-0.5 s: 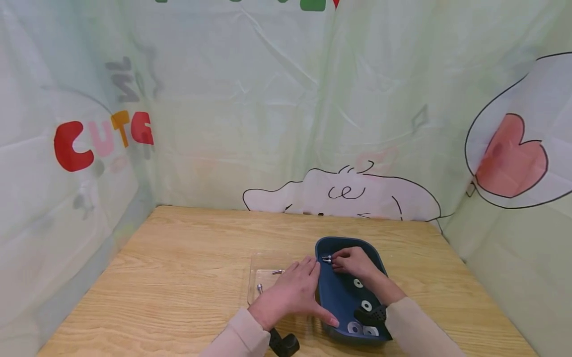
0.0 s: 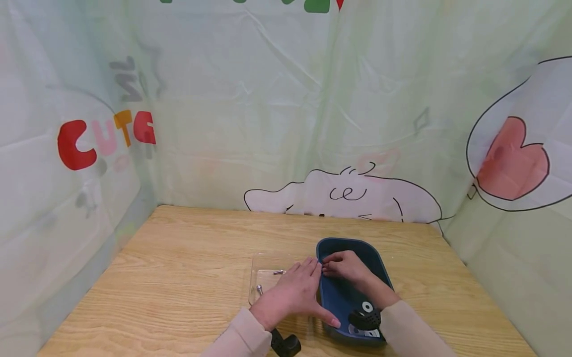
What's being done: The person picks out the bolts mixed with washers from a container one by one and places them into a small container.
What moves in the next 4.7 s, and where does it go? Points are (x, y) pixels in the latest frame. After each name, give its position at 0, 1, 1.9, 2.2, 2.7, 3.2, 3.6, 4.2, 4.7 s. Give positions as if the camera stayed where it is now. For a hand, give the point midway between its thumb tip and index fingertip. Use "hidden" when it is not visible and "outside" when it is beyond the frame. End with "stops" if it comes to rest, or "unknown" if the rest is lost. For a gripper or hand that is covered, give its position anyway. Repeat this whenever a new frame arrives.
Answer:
silver bolt: hidden hidden (331, 265) (330, 261) (322, 261) (308, 262) (300, 264) (292, 269) (281, 274)
right hand: (338, 262) (336, 265) (344, 258) (342, 254) (332, 254) (320, 255) (312, 257) (301, 262) (291, 267)

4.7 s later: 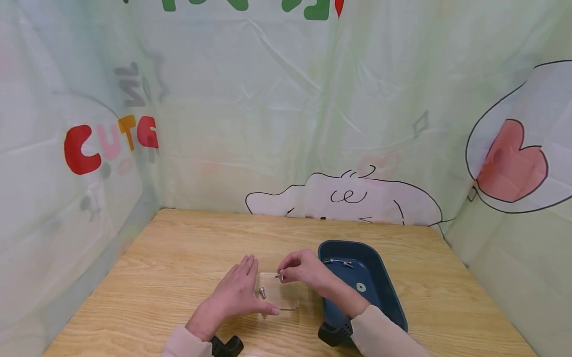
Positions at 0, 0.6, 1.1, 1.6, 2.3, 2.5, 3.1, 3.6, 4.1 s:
silver bolt: (282, 276) (275, 282) (277, 291) (277, 291) (277, 291) (277, 291) (277, 291) hidden hidden
left hand: (280, 282) (280, 282) (280, 283) (281, 283) (287, 276) (292, 275) (310, 275) (321, 277) unknown
right hand: (292, 270) (287, 275) (288, 272) (301, 265) (319, 259) (325, 258) (339, 256) (350, 256) (360, 255)

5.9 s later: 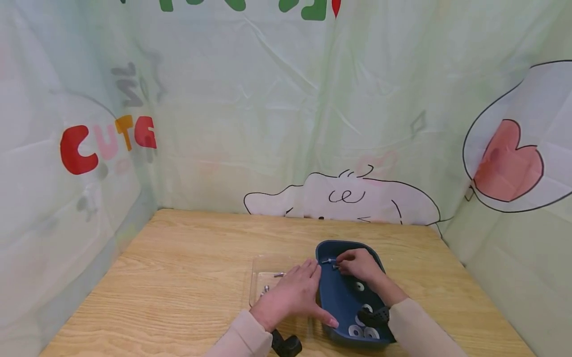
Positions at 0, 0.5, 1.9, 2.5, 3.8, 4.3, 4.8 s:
silver bolt: (337, 266) (335, 263) hidden hidden (322, 263) (310, 265) (298, 268)
right hand: (353, 260) (355, 261) (336, 265) (334, 263) (332, 254) (319, 258) (308, 260)

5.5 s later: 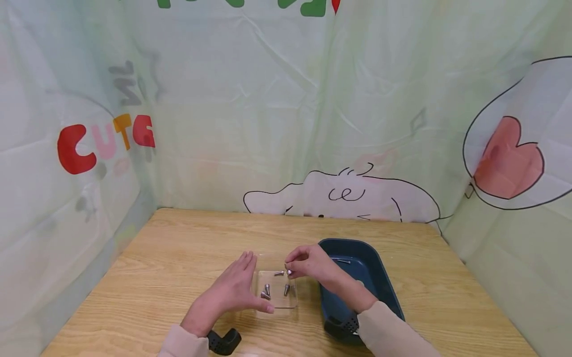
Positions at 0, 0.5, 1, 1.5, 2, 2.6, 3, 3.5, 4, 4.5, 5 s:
silver bolt: (289, 272) (282, 277) (270, 276) stops
right hand: (299, 263) (292, 269) (291, 270) (303, 263) (320, 255) (338, 252) (345, 253) (349, 256) (348, 257) (341, 257) (336, 260)

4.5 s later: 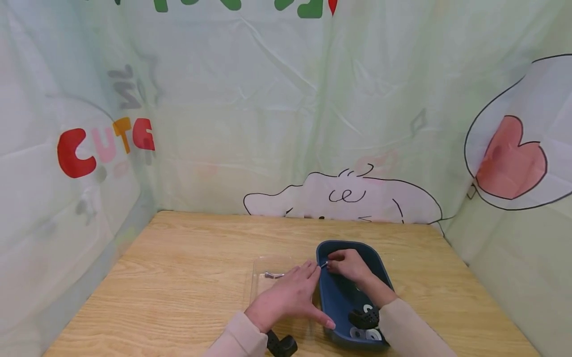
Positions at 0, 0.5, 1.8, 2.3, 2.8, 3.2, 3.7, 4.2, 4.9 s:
silver bolt: (324, 265) hidden (322, 265) (329, 265) (327, 261) (319, 261) (307, 263) (299, 267) (280, 275)
right hand: (342, 259) (336, 262) (335, 263) (341, 258) (339, 253) (330, 253) (319, 256) (310, 261) (291, 270)

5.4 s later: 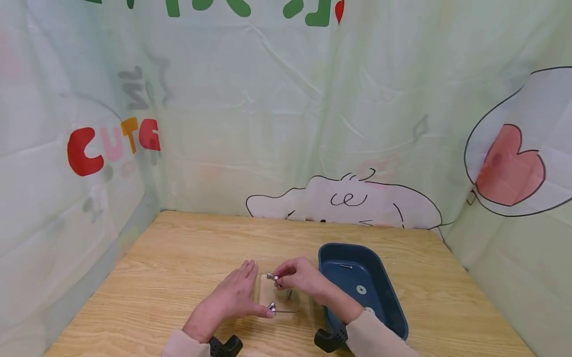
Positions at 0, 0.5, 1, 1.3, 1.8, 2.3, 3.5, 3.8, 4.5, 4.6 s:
silver bolt: (277, 283) (263, 297) stops
right hand: (287, 278) (287, 279) (299, 270) (312, 264) (331, 257) (345, 252) (365, 258) (365, 260) (355, 262) (354, 263)

